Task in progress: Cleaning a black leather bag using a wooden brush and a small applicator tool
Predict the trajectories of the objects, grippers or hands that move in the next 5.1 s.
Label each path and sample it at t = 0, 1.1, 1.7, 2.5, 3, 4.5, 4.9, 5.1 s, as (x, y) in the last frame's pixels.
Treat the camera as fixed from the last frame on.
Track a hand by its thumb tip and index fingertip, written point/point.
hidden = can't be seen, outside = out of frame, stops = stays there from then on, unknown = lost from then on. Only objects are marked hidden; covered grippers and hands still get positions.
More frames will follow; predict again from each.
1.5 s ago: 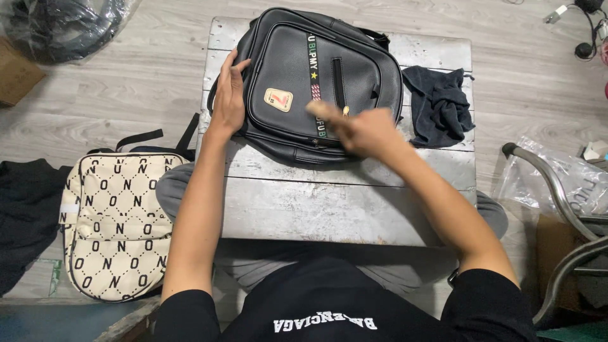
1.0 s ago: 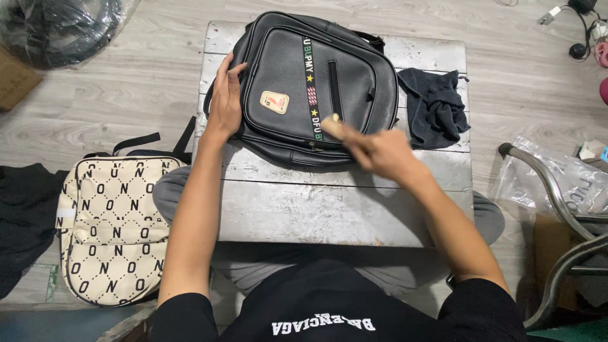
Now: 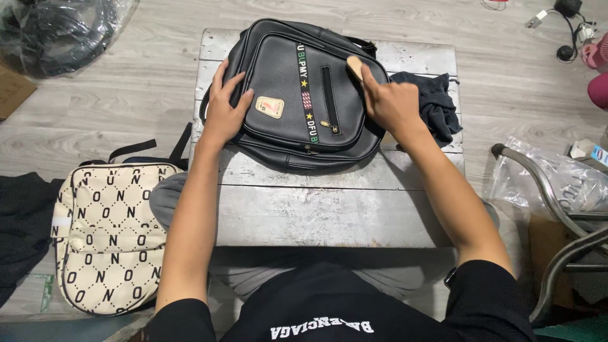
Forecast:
wooden brush: (362, 76) (280, 53) (282, 56) (310, 141) (360, 113) (302, 59) (295, 79) (333, 93)
left hand: (251, 93)/(245, 77) (245, 91)/(245, 76) (230, 82)/(236, 72) (230, 81)/(234, 67) (230, 81)/(234, 67) (247, 92)/(244, 77) (253, 95)/(244, 77) (246, 94)/(241, 75)
right hand: (366, 82)/(368, 64) (285, 66)/(276, 37) (287, 69)/(285, 43) (317, 147)/(303, 128) (361, 121)/(357, 97) (303, 69)/(304, 45) (298, 93)/(291, 81) (338, 105)/(329, 82)

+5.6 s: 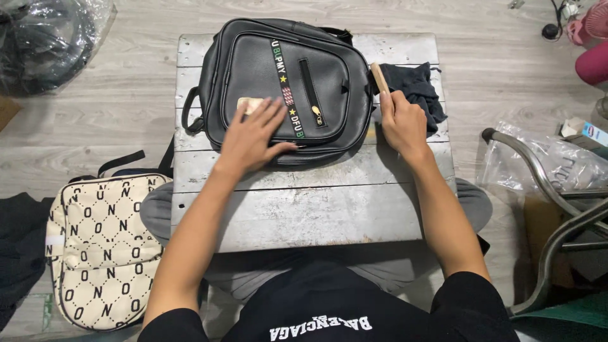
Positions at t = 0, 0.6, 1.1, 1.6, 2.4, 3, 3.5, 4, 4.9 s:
black leather backpack: (285, 92) (279, 81) (283, 86) (282, 89) (284, 89) (281, 85) stops
wooden brush: (384, 88) (365, 161) (355, 160) stops
dark gray cloth: (416, 93) (416, 93) (395, 96) (268, 79) (254, 44) (286, 65) (312, 68) (292, 72) (429, 11)
left hand: (297, 149)/(288, 108) (222, 89)/(204, 83) (226, 100)/(212, 114) (222, 95)/(216, 76) (226, 98)/(220, 77) (227, 97)/(218, 75) (226, 96)/(218, 75) (227, 97)/(218, 75) (232, 96)/(231, 84)
right hand: (380, 95)/(388, 109) (372, 166)/(369, 155) (400, 75)/(403, 66) (266, 105)/(259, 71) (258, 56)/(240, 44) (288, 86)/(269, 73) (317, 95)/(310, 83) (294, 99)/(283, 87) (440, 5)/outside

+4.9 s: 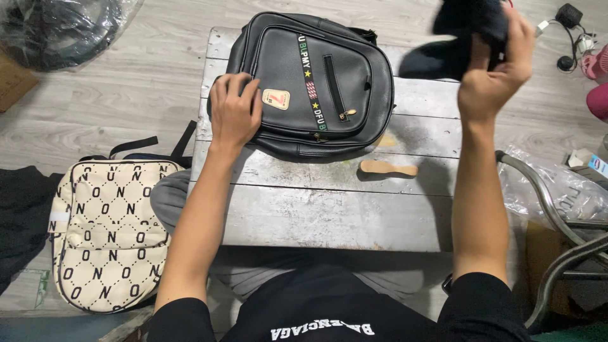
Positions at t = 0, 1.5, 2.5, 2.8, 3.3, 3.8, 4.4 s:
black leather backpack: (306, 87) (303, 86) (284, 90) stops
wooden brush: (388, 169) (393, 107) (346, 159) (364, 141) (354, 151) (374, 134) (352, 147)
dark gray cloth: (467, 30) (430, 93) stops
left hand: (257, 93)/(258, 81) (304, 134)/(307, 122) (306, 155)/(305, 120) stops
right hand: (477, 26)/(499, 2) (362, 122)/(379, 128) (342, 163)/(331, 151) (365, 152)/(359, 146) (355, 158)/(347, 153) (371, 138)/(365, 126) (346, 148)/(335, 138)

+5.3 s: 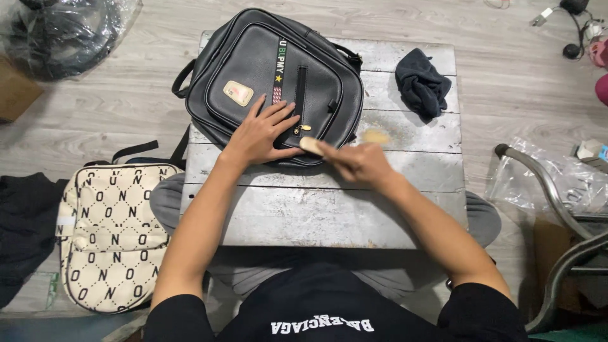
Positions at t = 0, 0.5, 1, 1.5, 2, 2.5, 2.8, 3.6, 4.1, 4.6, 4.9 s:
wooden brush: (325, 151) (347, 124) (323, 150) (348, 115) (327, 131) (336, 114) (334, 119) (325, 145) (346, 122) (324, 147) (323, 147)
right hand: (333, 157)/(319, 145) (349, 133)/(340, 118) (331, 154)/(318, 143) (355, 121)/(347, 109) (334, 136)/(324, 128) (340, 118)/(332, 111) (339, 128)/(327, 118) (334, 154)/(324, 146) (351, 132)/(343, 120) (333, 154)/(323, 146) (336, 155)/(321, 144)

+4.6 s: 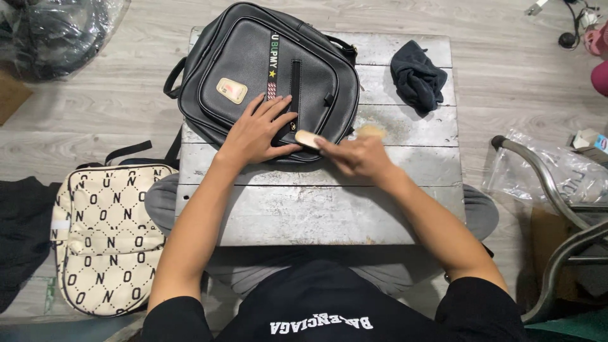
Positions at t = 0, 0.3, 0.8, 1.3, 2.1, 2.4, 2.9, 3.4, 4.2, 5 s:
wooden brush: (320, 144) (320, 145) (339, 121) (324, 138) (326, 135) (330, 129) (319, 140) (335, 120) (316, 147) (338, 122)
right hand: (330, 152)/(319, 144) (333, 152)/(317, 142) (344, 136)/(334, 119) (332, 146)/(321, 142) (336, 147)/(323, 138) (333, 140)/(322, 125) (329, 149)/(316, 141) (339, 131)/(331, 121) (326, 158)/(312, 148) (342, 134)/(331, 125)

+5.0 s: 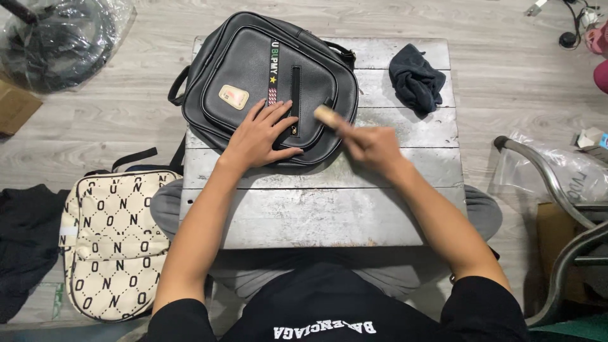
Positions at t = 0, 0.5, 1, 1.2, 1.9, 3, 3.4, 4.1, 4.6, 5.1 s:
wooden brush: (337, 123) (320, 145) (323, 152) (355, 121) (341, 139) (330, 155) (338, 146) (355, 127) (327, 163) (350, 134)
right hand: (342, 136)/(331, 127) (334, 160)/(321, 149) (336, 162)/(322, 151) (356, 133)/(345, 125) (350, 151)/(341, 144) (338, 161)/(327, 154) (347, 151)/(333, 140) (362, 138)/(352, 124) (337, 175)/(324, 166) (356, 140)/(345, 127)

